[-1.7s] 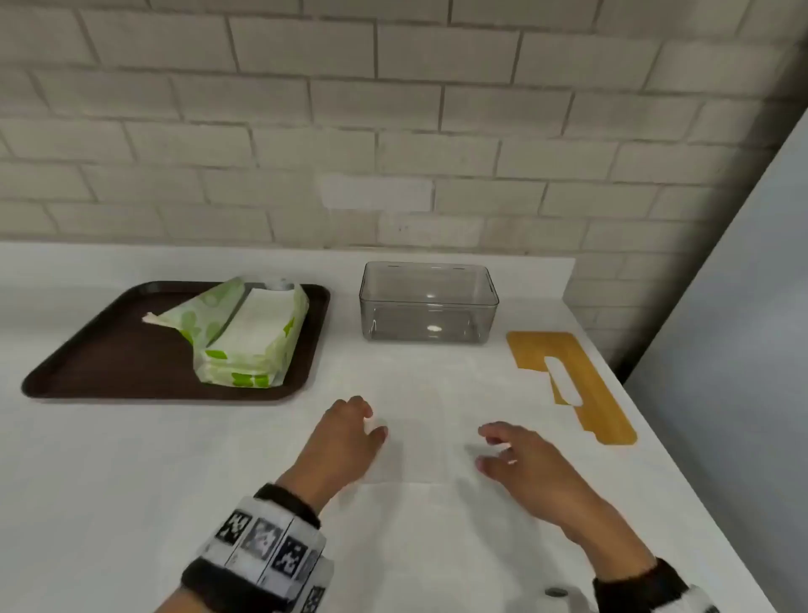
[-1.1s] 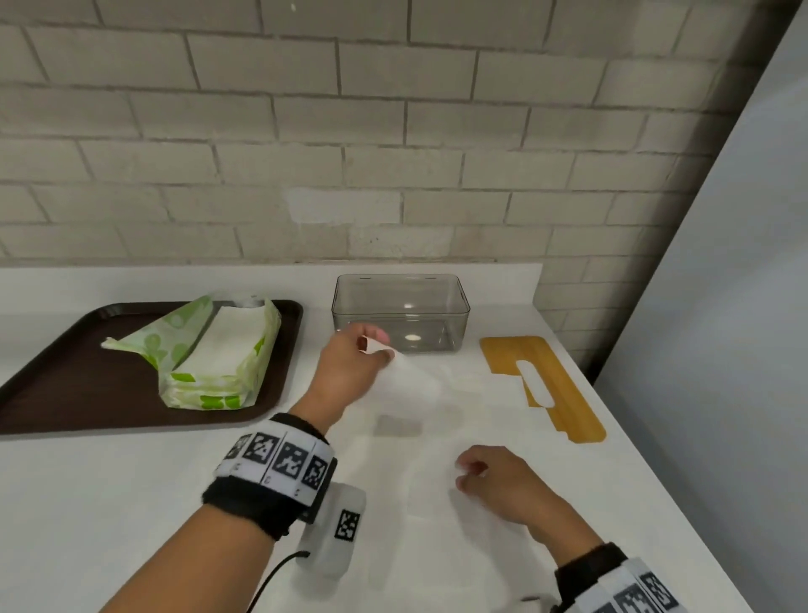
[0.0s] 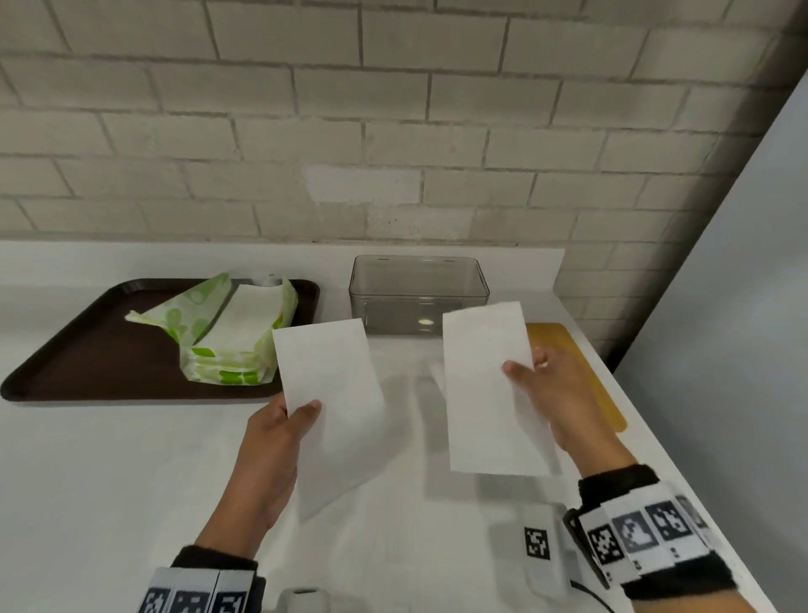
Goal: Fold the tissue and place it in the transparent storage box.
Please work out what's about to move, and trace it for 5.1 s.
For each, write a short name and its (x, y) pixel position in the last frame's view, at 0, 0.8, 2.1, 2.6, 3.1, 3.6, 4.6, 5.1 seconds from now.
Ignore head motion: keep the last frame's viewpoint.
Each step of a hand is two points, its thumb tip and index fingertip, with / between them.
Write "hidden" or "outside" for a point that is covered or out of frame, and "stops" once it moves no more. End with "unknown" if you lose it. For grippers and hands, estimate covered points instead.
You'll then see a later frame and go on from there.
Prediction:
stack of white folded tissues: (333, 407) (376, 415) (326, 427) (357, 413) (380, 420) (396, 360) (410, 406) (411, 417)
white tissue sheet: (495, 389) (500, 351) hidden hidden hidden hidden hidden hidden
white tissue sheet: hidden hidden (457, 413) (419, 384) hidden hidden hidden hidden
left hand: (316, 403)/(327, 384) (346, 374)/(352, 366) (310, 389)/(321, 381) (351, 361)/(373, 355) (367, 377)/(378, 367) (379, 355)/(374, 328) (342, 411)/(351, 392) (346, 401)/(345, 396)
right hand: (506, 357)/(525, 368) (528, 313)/(505, 308) (470, 386)/(476, 382) (436, 325)/(436, 360) (379, 379)/(399, 357) (410, 354)/(424, 328) (475, 398)/(470, 376) (473, 391)/(473, 388)

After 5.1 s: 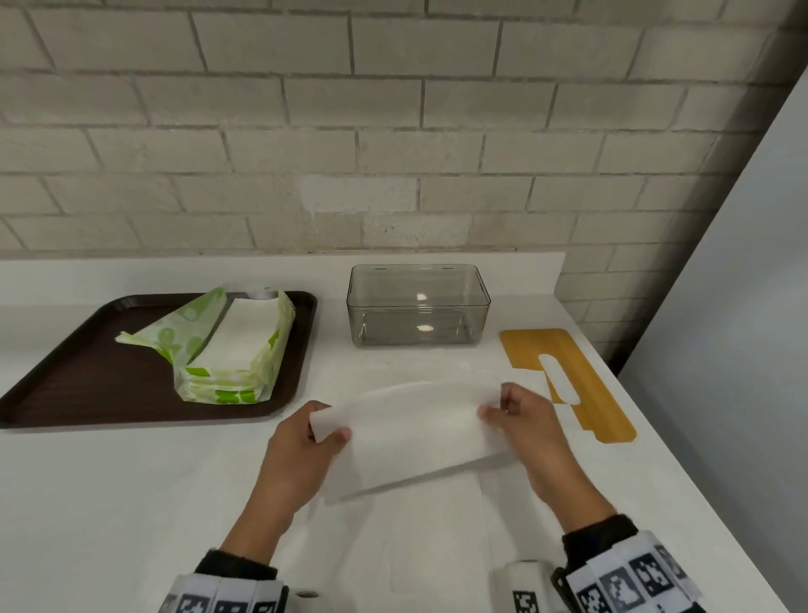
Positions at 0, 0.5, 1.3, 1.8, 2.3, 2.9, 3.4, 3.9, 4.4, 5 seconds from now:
stack of white folded tissues: (414, 436) (430, 398) (445, 366) (391, 396) (236, 449) (254, 468) (345, 437) (376, 427) (383, 434) (364, 423)
white tissue sheet: hidden hidden hidden hidden (387, 448) (372, 397) (459, 295) (379, 422) hidden hidden
white tissue sheet: hidden hidden hidden hidden hidden hidden hidden (548, 403) (530, 405) (560, 299)
left hand: (346, 422)/(345, 417) (415, 374)/(418, 360) (409, 384)/(417, 361) (376, 375)/(377, 366) (224, 418)/(224, 415) (237, 429)/(243, 428) (315, 395)/(331, 385) (345, 388)/(368, 392) (361, 397)/(375, 387) (337, 384)/(353, 375)
right hand: (478, 406)/(478, 403) (436, 367)/(453, 331) (454, 378)/(466, 351) (421, 381)/(410, 360) (400, 397)/(405, 402) (397, 360)/(407, 368) (495, 275)/(502, 283) (408, 343)/(407, 349) (552, 374)/(568, 370) (566, 307)/(573, 291)

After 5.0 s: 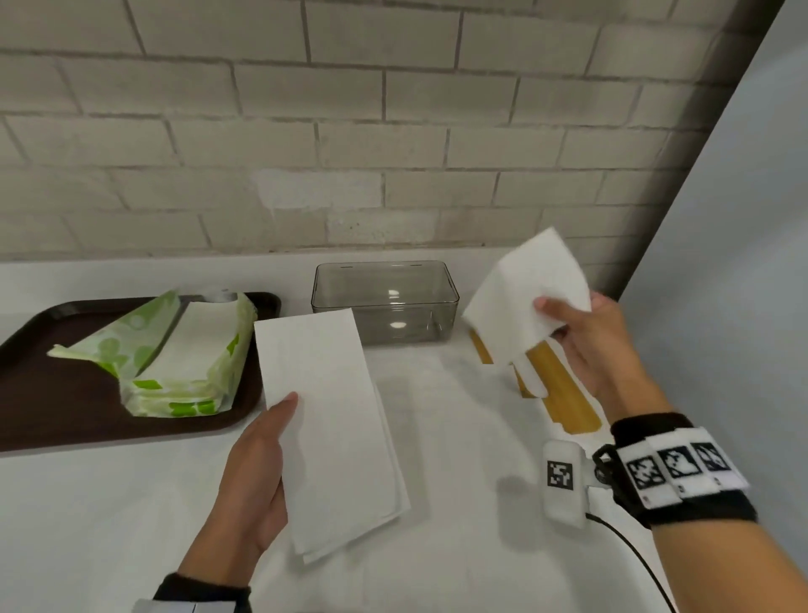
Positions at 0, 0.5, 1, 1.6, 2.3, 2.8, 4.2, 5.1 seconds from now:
stack of white folded tissues: (331, 432) (329, 409) (338, 446) (291, 452) (370, 450) (380, 391) (391, 422) (399, 369)
white tissue sheet: (526, 297) (381, 365) hidden hidden hidden hidden hidden hidden
white tissue sheet: hidden hidden hidden (414, 461) (376, 449) hidden hidden hidden
left hand: (300, 394)/(317, 383) (323, 383)/(349, 385) (318, 421)/(331, 401) (273, 431)/(284, 410) (318, 380)/(360, 382) (366, 391)/(354, 364) (302, 434)/(316, 398) (375, 360)/(374, 337)
right hand: (533, 304)/(539, 287) (402, 258)/(388, 291) (404, 335)/(395, 343) (412, 414)/(438, 413) (386, 315)/(385, 326) (392, 381)/(388, 361) (448, 426)/(445, 399) (404, 367)/(407, 350)

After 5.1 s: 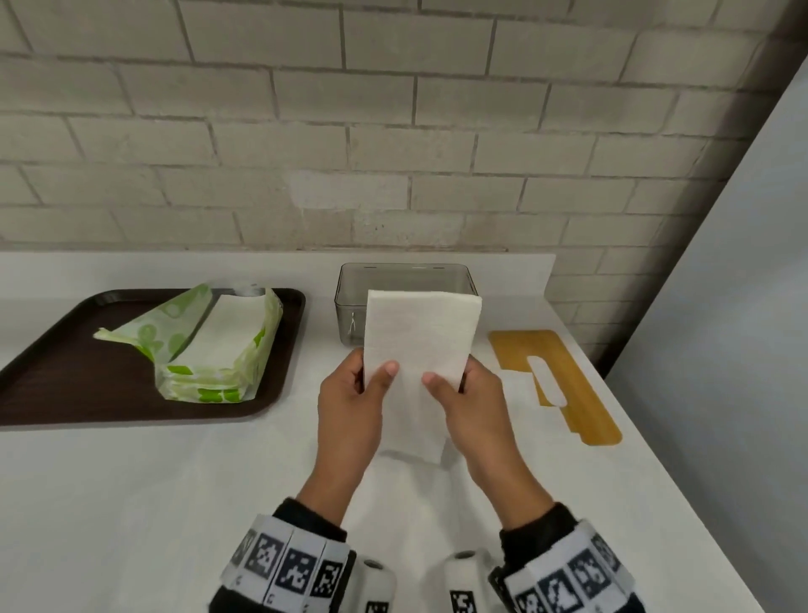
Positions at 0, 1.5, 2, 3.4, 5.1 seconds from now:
stack of white folded tissues: (417, 367) (389, 391) (417, 383) (412, 373) (403, 326)
left hand: (394, 357)/(394, 335) (372, 375)/(364, 359) (342, 388)/(350, 369) (356, 373)/(356, 367) (245, 460)/(257, 457)
right hand: (422, 366)/(426, 348) (421, 450)/(415, 421) (485, 372)/(485, 366) (449, 348)/(442, 350) (408, 285)/(398, 276)

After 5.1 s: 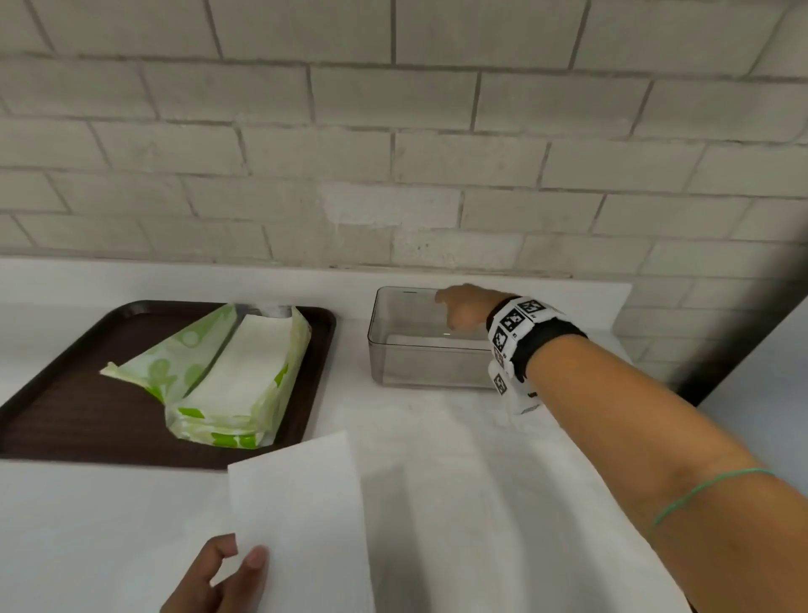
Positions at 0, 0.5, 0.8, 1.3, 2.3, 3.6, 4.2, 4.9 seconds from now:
stack of white folded tissues: (303, 531) (352, 573) (355, 582) (359, 544) (288, 585) (356, 587) (421, 603) (365, 577)
white tissue sheet: hidden (484, 552) (484, 552) (560, 589) hidden hidden hidden hidden
white tissue sheet: hidden hidden hidden hidden hidden (589, 610) (425, 603) hidden
left hand: (252, 548)/(263, 558) (309, 525)/(312, 535) (308, 526)/(314, 528) (316, 486)/(324, 493) (279, 547)/(288, 510) (334, 531)/(356, 517) (354, 510)/(412, 499) (360, 563)/(376, 527)
right hand: (454, 318)/(441, 305) (454, 488)/(469, 446) (459, 469)/(465, 466) (566, 390)/(574, 404) (529, 438)/(516, 426) (616, 510)/(626, 506) (470, 421)/(455, 415) (599, 566)/(617, 525)

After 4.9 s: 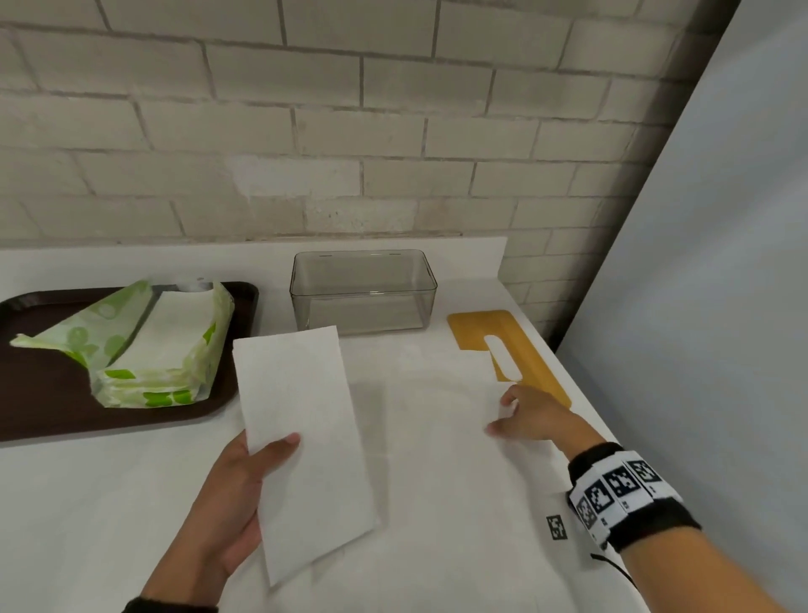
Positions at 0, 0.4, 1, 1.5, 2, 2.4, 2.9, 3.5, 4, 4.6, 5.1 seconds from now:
stack of white folded tissues: (306, 449) (316, 450) (308, 460) (329, 449) (326, 380) (336, 375) (361, 399) (383, 402) (383, 390) (369, 351) (372, 347)
white tissue sheet: (448, 455) (448, 455) (456, 437) (380, 414) hidden hidden hidden hidden hidden hidden hidden
left hand: (300, 437)/(310, 415) (311, 436)/(321, 416) (301, 446)/(313, 425) (302, 390)/(331, 391) (306, 378)/(302, 351) (335, 380)/(317, 356) (279, 423)/(277, 399) (306, 422)/(313, 404) (341, 445)/(328, 429) (345, 347)/(339, 322) (347, 378)/(343, 347)
right hand: (486, 429)/(500, 403) (467, 444)/(485, 385) (460, 404)/(464, 396) (350, 302)/(352, 324) (346, 362)/(340, 341) (349, 381)/(362, 348) (435, 380)/(437, 380) (439, 406)/(438, 385) (443, 334)/(443, 328) (377, 359)/(377, 326) (376, 376)/(389, 347)

